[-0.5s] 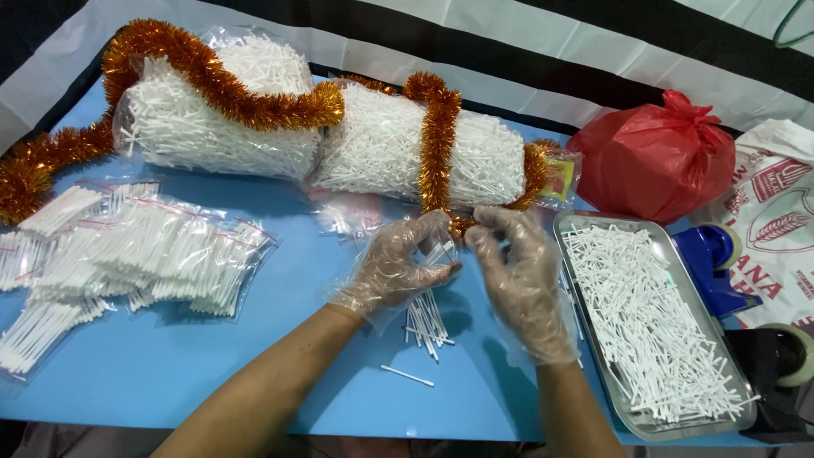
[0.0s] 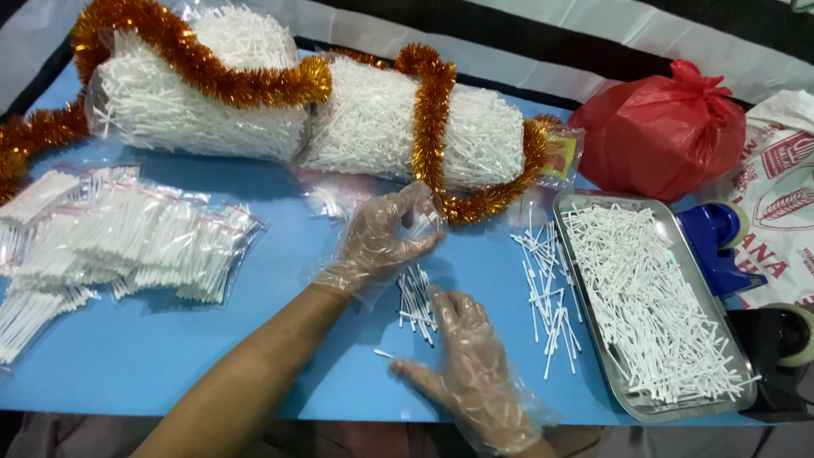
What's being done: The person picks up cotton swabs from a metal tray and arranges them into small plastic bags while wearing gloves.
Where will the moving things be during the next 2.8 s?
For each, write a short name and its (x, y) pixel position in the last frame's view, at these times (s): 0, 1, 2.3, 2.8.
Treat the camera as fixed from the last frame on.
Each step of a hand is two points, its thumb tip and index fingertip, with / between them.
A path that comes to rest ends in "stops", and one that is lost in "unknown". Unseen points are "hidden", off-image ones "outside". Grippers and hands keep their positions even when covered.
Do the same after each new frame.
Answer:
small clear plastic bag: (425, 221) (422, 225) (442, 249) (435, 245)
small bunch of cotton swabs: (416, 303) (422, 297) (458, 252) (439, 245)
left hand: (442, 232)/(429, 193) (438, 235)/(429, 204) (449, 252)/(451, 217) (451, 253)/(442, 230)
right hand: (392, 360)/(435, 283) (434, 303)/(434, 306) (472, 253)/(484, 281) (466, 223)/(459, 228)

